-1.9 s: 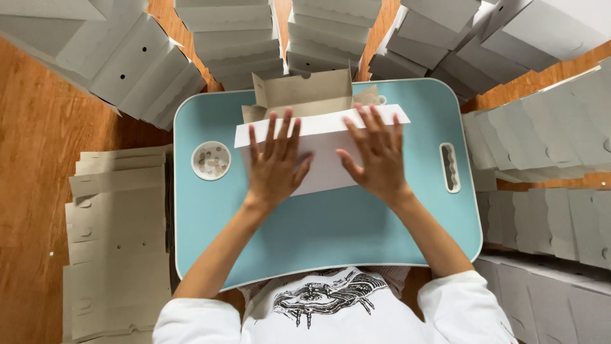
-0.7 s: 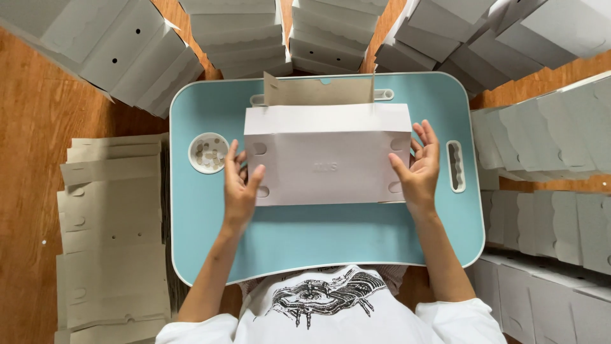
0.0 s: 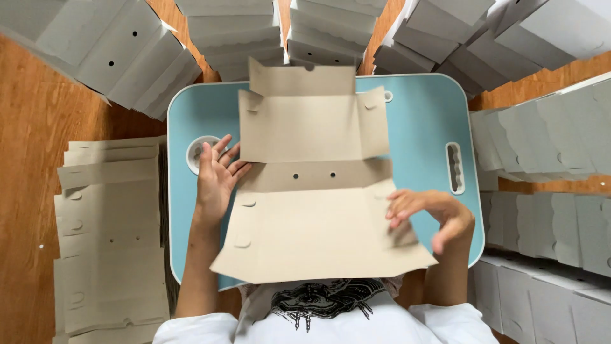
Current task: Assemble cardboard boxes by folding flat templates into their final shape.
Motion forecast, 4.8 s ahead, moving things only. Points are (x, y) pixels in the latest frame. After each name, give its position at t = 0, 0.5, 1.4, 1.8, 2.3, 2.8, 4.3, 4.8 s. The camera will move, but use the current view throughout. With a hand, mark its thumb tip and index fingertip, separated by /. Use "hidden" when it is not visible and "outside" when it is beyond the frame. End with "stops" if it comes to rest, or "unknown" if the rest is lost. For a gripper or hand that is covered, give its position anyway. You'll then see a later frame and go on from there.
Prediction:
cardboard box template: (318, 182) (318, 178) (314, 189) (314, 219) (311, 231) (316, 222) (325, 220) (325, 217)
left hand: (202, 145)/(229, 136) (253, 102)/(243, 101) (253, 178)/(248, 119) (228, 170)/(236, 135) (239, 201)/(245, 175) (255, 174)/(258, 180) (323, 180)/(323, 148) (276, 158)/(260, 128)
right hand: (428, 249)/(402, 218) (367, 162)/(362, 125) (411, 129)/(410, 87) (429, 177)/(414, 137) (394, 197)/(389, 163) (384, 167)/(370, 170) (323, 187)/(321, 152) (354, 177)/(353, 136)

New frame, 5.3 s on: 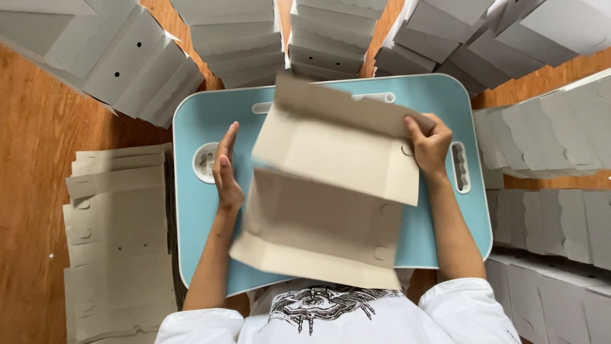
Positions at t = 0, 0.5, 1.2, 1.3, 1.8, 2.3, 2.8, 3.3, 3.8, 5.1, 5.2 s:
cardboard box template: (329, 182) (335, 146) (335, 149) (335, 150) (335, 152) (332, 146) (339, 145) (346, 145) (362, 155) (355, 130) (353, 126)
left hand: (218, 158)/(233, 127) (175, 144)/(223, 119) (223, 153)/(218, 117) (226, 154)/(221, 119) (253, 158)/(238, 125) (233, 154)/(228, 130) (282, 203)/(280, 156) (319, 229)/(295, 211) (297, 192)/(296, 187) (302, 184)/(308, 171) (304, 185)/(309, 171)
right hand: (406, 121)/(411, 118) (443, 121)/(451, 124) (342, 230)/(347, 199) (314, 264)/(304, 221) (290, 265)/(275, 223) (296, 261)/(278, 222) (298, 255)/(282, 217) (296, 254)/(289, 207) (291, 246)/(298, 205) (366, 208)/(353, 176) (366, 216)/(351, 176)

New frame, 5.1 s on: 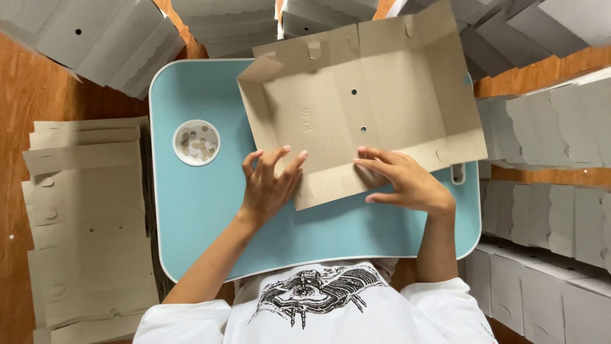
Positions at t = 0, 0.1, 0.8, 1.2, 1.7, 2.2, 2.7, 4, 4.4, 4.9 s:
cardboard box template: (360, 112) (358, 107) (349, 101) (350, 101) (350, 101) (345, 101) (340, 101) (354, 136) (343, 133) (335, 135)
left hand: (299, 167)/(308, 154) (301, 169)/(309, 155) (310, 170)/(317, 153) (309, 170)/(319, 152) (309, 169)/(319, 153) (309, 172)/(320, 154) (311, 175)/(323, 165) (296, 162)/(296, 163) (255, 144)/(229, 118) (318, 217)/(303, 236)
right hand: (366, 196)/(354, 162) (365, 203)/(352, 161) (368, 180)/(360, 153) (377, 145)/(370, 138) (374, 138)/(377, 134) (361, 153)/(360, 149) (345, 162)/(339, 161) (351, 207)/(335, 188) (394, 136)/(398, 104) (425, 119)/(435, 99)

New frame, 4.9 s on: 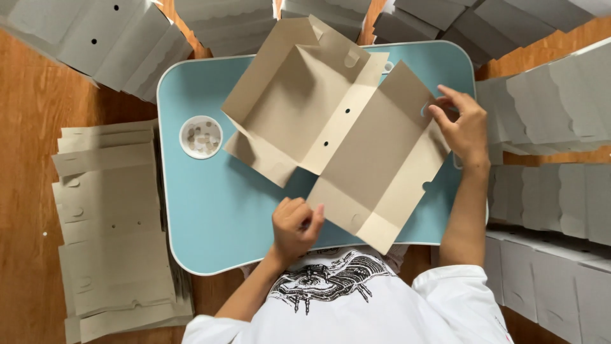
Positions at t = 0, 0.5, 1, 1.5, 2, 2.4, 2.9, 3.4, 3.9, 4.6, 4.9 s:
cardboard box template: (338, 131) (317, 130) (309, 127) (287, 160) (302, 167) (310, 162) (303, 163) (314, 155) (313, 149) stops
left hand: (322, 209)/(308, 228) (317, 215)/(308, 192) (255, 181)/(254, 143) (212, 116)/(244, 116) (272, 163)/(276, 108) (313, 234)/(317, 214) (302, 212)/(299, 216) (328, 212)/(328, 212) (354, 206)/(343, 210) (346, 247)/(353, 235) (359, 244)/(369, 224)
right hand: (427, 109)/(436, 88) (411, 131)/(413, 135) (363, 180)/(359, 162) (310, 270)/(295, 256) (329, 244)/(322, 205) (317, 252)/(319, 188) (310, 254)/(339, 186) (316, 264)/(346, 209) (318, 253)/(366, 201) (348, 223)/(346, 204) (399, 218)/(397, 206)

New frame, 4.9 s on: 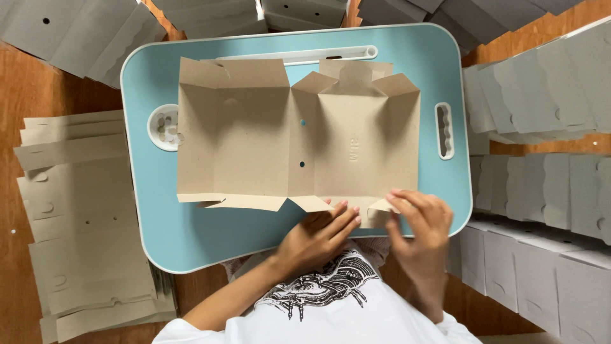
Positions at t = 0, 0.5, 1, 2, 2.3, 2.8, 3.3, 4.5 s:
cardboard box template: (301, 140) (296, 140) (289, 158) (288, 155) (284, 149) (285, 144) (280, 142) (255, 112)
left hand: (350, 239)/(360, 218) (354, 244)/(361, 204) (352, 268)/(359, 249) (300, 206)/(309, 200) (312, 200)/(313, 204) (318, 205)/(324, 202) (317, 208)/(322, 199) (280, 177)/(284, 179)
right hand: (390, 213)/(388, 200) (395, 201)/(389, 199) (387, 197)/(381, 198) (342, 218)/(336, 215) (333, 212)/(331, 215) (330, 210)/(329, 212) (325, 208)/(326, 216) (310, 183)/(307, 193)

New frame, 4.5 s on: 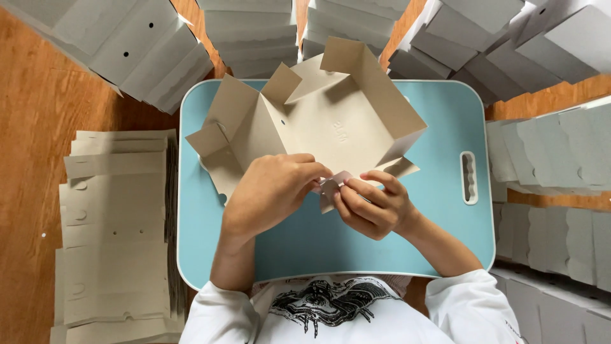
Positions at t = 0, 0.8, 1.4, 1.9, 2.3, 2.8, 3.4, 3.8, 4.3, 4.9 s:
cardboard box template: (301, 124) (298, 124) (294, 122) (298, 123) (297, 122) (294, 120) (290, 140) (281, 137) (284, 122) (282, 123)
left hand: (316, 182)/(320, 184) (320, 178)/(324, 183) (318, 175)/(321, 186) (322, 181)/(328, 189) (324, 186)/(331, 192) (330, 187)/(333, 194) (319, 188)/(335, 185) (315, 188)/(329, 187) (306, 182)/(314, 185) (325, 175)/(328, 166)
right hand: (343, 190)/(338, 200) (344, 187)/(340, 195) (343, 198)/(339, 205) (347, 198)/(343, 206) (347, 196)/(344, 206) (346, 194)/(343, 203) (344, 176)/(351, 180) (358, 173)/(354, 175) (355, 174)/(348, 163) (361, 171)/(365, 167)

